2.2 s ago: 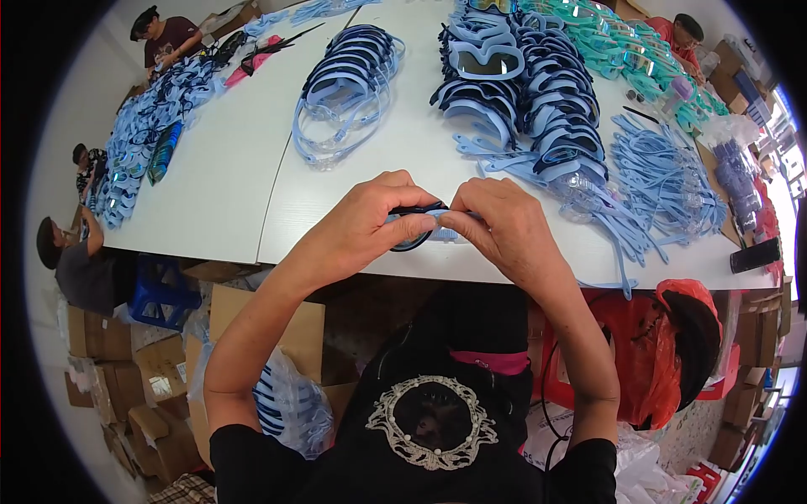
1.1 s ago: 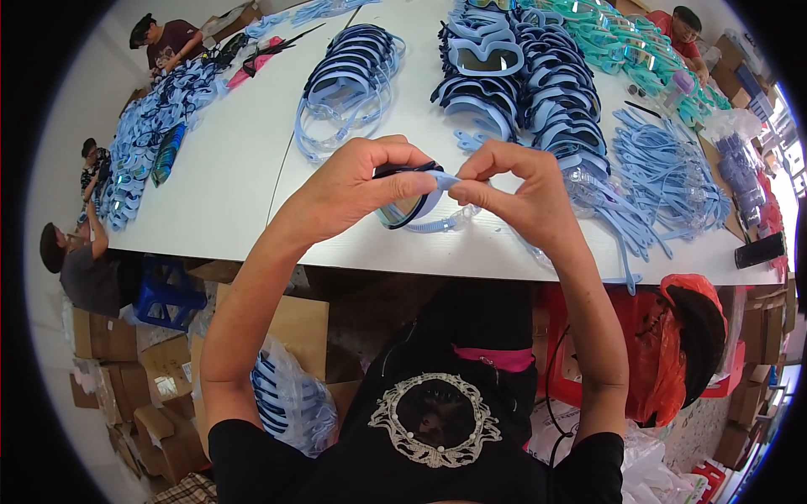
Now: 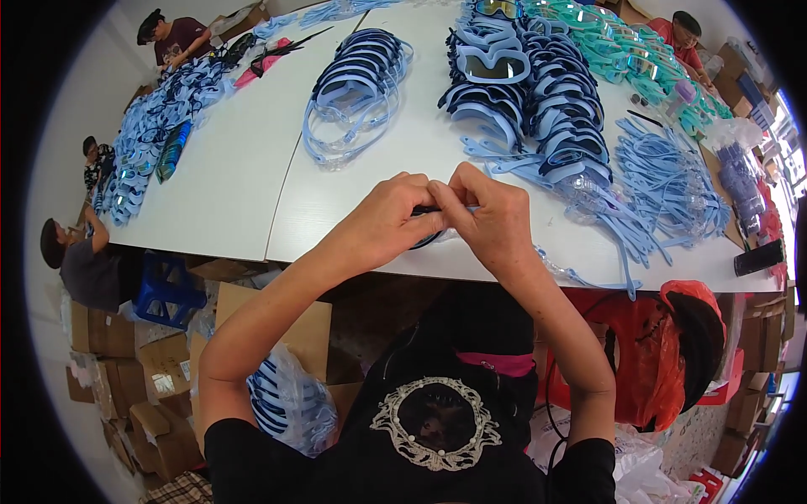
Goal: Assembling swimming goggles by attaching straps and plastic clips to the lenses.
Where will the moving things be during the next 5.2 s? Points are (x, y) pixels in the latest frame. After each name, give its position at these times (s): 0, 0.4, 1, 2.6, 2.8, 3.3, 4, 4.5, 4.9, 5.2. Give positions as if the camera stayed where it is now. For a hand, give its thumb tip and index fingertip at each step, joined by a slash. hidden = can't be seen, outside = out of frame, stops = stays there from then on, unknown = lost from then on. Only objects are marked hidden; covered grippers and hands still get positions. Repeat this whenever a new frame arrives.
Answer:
blue swimming goggles: (426, 227) (425, 205) (420, 151) (333, 101) stops
blue swimming goggles: (487, 121) hidden hidden (456, 51) (440, 137) (445, 137) (453, 123) (447, 126) (448, 129) (459, 143)
light blue strap with clip: (449, 234) (453, 212) (445, 219) hidden (314, 161) stops
light blue strap with clip: hidden hidden hidden (521, 173) (498, 115) (542, 241) hidden hidden hidden hidden
left hand: (448, 222)/(442, 212) (448, 200)/(438, 199) (410, 187)/(396, 121) (453, 32)/(445, 4) (416, 100)/(428, 78) (423, 98)/(430, 90) (440, 131)/(447, 122) (448, 128)/(444, 119) (447, 125)/(441, 121) (463, 141)/(458, 136)
right hand: (437, 185)/(458, 192) (452, 151)/(453, 136) (482, 115)/(460, 105) (507, 153)/(503, 156) (502, 122)/(494, 129) (466, 134)/(478, 137) (461, 128)/(471, 127) (448, 125)/(465, 127) (453, 121)/(468, 127) (455, 119)/(472, 119)

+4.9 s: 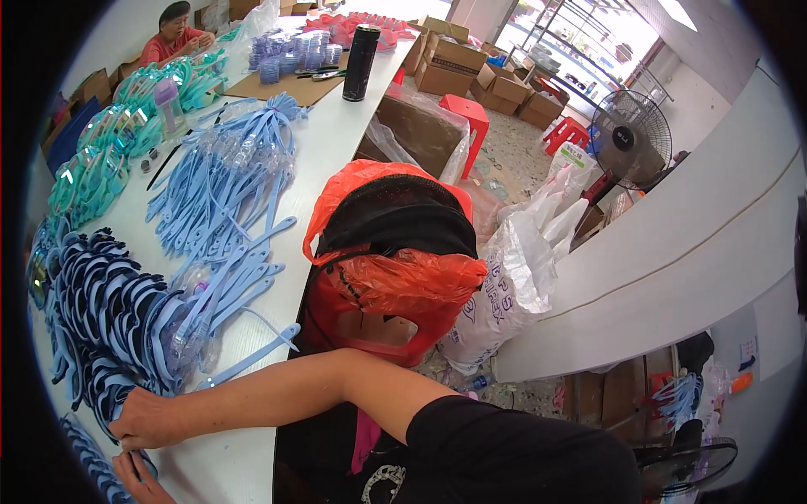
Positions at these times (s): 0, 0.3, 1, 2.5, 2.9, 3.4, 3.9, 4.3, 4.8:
blue swimming goggles: (139, 461) (150, 466) (148, 467) hidden hidden (137, 473) (151, 484) (146, 481) (151, 467)
light blue strap with clip: hidden hidden hidden (102, 457) hidden hidden (128, 498) hidden (138, 492)
right hand: (130, 445)/(134, 431) (130, 452)/(126, 437) (137, 454)/(153, 450) (125, 347)/(119, 338) (102, 268)/(109, 260) (109, 407)/(108, 403) (132, 434)/(134, 426) (124, 428)/(136, 420) (109, 405)/(131, 402)

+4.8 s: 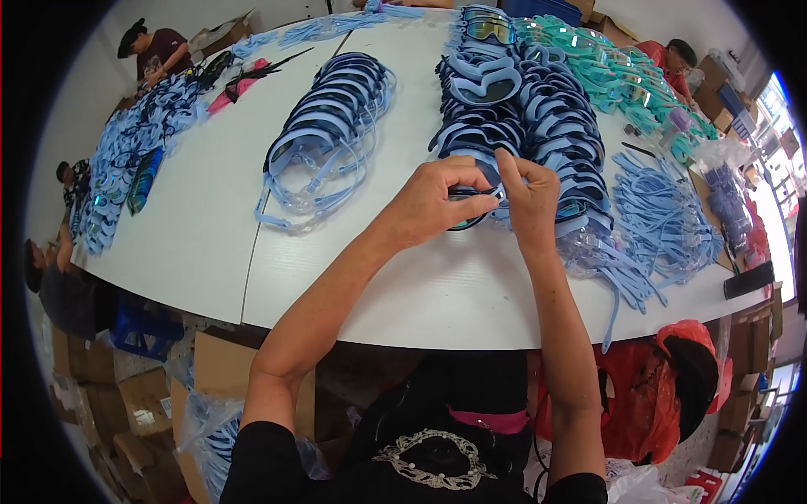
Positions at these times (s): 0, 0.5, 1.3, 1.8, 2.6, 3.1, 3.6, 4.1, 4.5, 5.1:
blue swimming goggles: (470, 207) (421, 139) (294, 168) stops
blue swimming goggles: (507, 171) (507, 171) (507, 171) (500, 192) (466, 221) (475, 241) (452, 259) (434, 287) (463, 289) (466, 298)
light blue strap with clip: (502, 202) (486, 241) (279, 289) stops
light blue strap with clip: hidden hidden hidden hidden hidden hidden hidden (556, 282) (554, 289) (501, 289)
bunch of light blue straps: (590, 249) (590, 249) (590, 249) (590, 249) (582, 243) (576, 251) (584, 285) (589, 291) stops
left hand: (494, 207)/(483, 199) (430, 168)/(429, 119) (474, 160)/(490, 156) (480, 202)/(500, 183) (442, 226)/(455, 209) (466, 249)/(472, 236) (440, 266)/(443, 252) (411, 272)/(410, 262) (438, 276)/(438, 263) (452, 295)/(455, 280)
right hand: (501, 150)/(504, 178) (535, 148)/(504, 157) (588, 146)/(578, 133) (583, 139)/(575, 123) (557, 236)/(575, 209) (545, 259)/(549, 229) (540, 260)/(545, 236) (464, 285)/(470, 271) (461, 299)/(465, 285) (480, 288)/(493, 281)

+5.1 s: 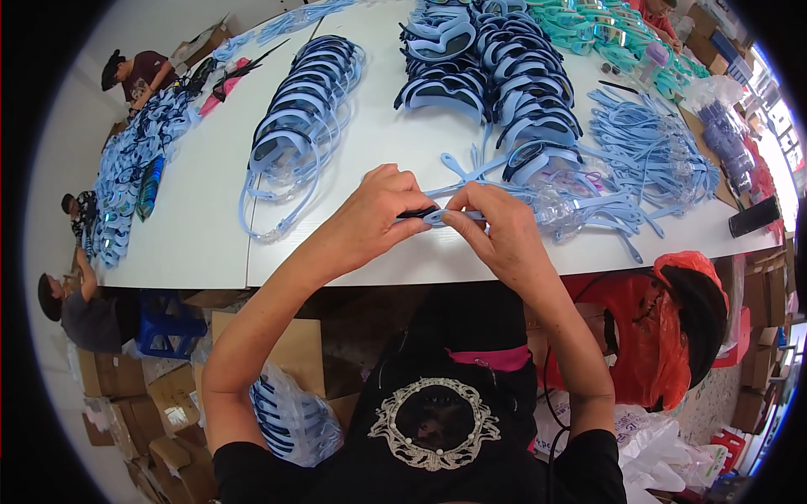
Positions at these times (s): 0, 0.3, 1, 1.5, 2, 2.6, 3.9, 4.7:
blue swimming goggles: (416, 214) (418, 215) (387, 162) (272, 153) (297, 198) (399, 201) (338, 127) (294, 114)
light blue strap with clip: (469, 217) (473, 218) (534, 217) (445, 173) (463, 168) (436, 188) (404, 215) (331, 178)
left hand: (423, 227)/(425, 213) (430, 228)/(425, 218) (333, 149)/(352, 134) (216, 144)/(234, 125) (248, 171)/(259, 162) (418, 206)/(423, 190) (310, 161)/(312, 129) (281, 109)/(280, 101)
right hand: (448, 217)/(460, 209) (445, 216)/(462, 216) (422, 204)/(416, 201) (483, 188)/(483, 185) (594, 137)/(594, 139) (435, 181)/(452, 180) (407, 98)/(377, 117) (356, 136)/(334, 120)

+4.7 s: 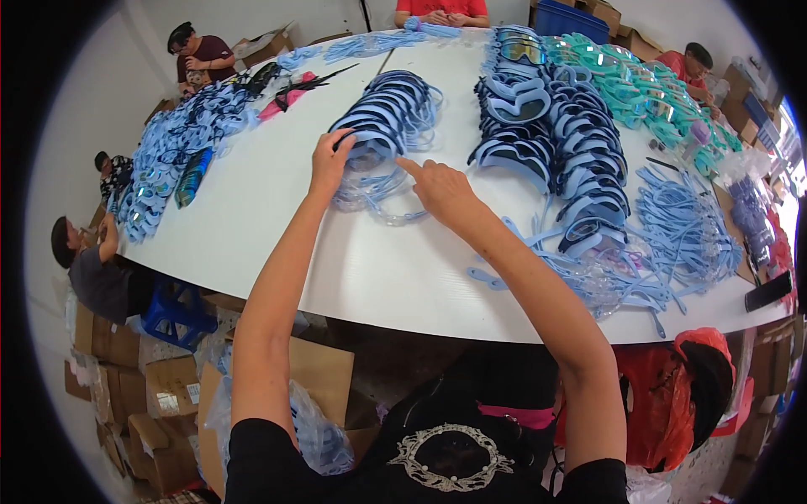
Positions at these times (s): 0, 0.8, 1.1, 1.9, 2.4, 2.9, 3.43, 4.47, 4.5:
blue swimming goggles: (517, 110) (519, 107) (519, 111) (443, 237) (444, 235) (445, 224) (442, 214) (474, 256) (474, 256)
blue swimming goggles: (512, 88) (513, 88) (511, 88) (472, 197) (491, 211) stops
light blue strap with clip: (391, 217) (373, 243) stops
light blue strap with clip: hidden hidden hidden (548, 290) (491, 279) (487, 287) (520, 222) (512, 258) (512, 258)
left hand: (354, 137)/(354, 128) (497, 98)/(490, 109) (499, 110)/(498, 109) (418, 221)/(412, 193) (447, 291)/(474, 268) (449, 269)/(463, 255) (439, 245)/(450, 232) (478, 264)/(476, 254) (478, 262)/(475, 252)
right hand: (425, 182)/(407, 162) (541, 83)/(547, 84) (542, 82)/(545, 84) (515, 181)/(512, 170) (507, 293)/(508, 282) (501, 302)/(503, 293) (533, 221)/(536, 210) (497, 262)/(513, 256) (495, 260)/(511, 255)

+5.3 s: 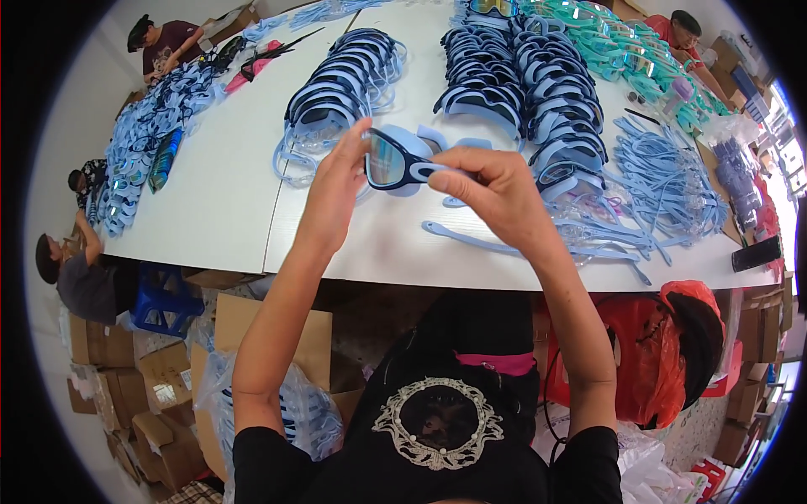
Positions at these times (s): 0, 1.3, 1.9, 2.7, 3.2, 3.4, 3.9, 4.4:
blue swimming goggles: (397, 161) (234, 213) (399, 223) (400, 217) (328, 134) (314, 133) stops
light blue strap with clip: (435, 170) (443, 167) (429, 217) (431, 212) (394, 208) (319, 220) stops
left hand: (347, 131)/(366, 116) (185, 193)/(197, 189) (415, 229)/(415, 208) (418, 205)/(415, 199) (321, 147)/(329, 114) (305, 124)/(314, 118) (477, 161)/(489, 142) (460, 152)/(465, 141)
right hand: (429, 179)/(429, 178) (581, 144)/(572, 141) (432, 214)/(445, 206) (429, 152)/(444, 175) (434, 159)/(420, 140) (475, 177)/(467, 154) (532, 183)/(525, 171) (438, 240)/(445, 235)

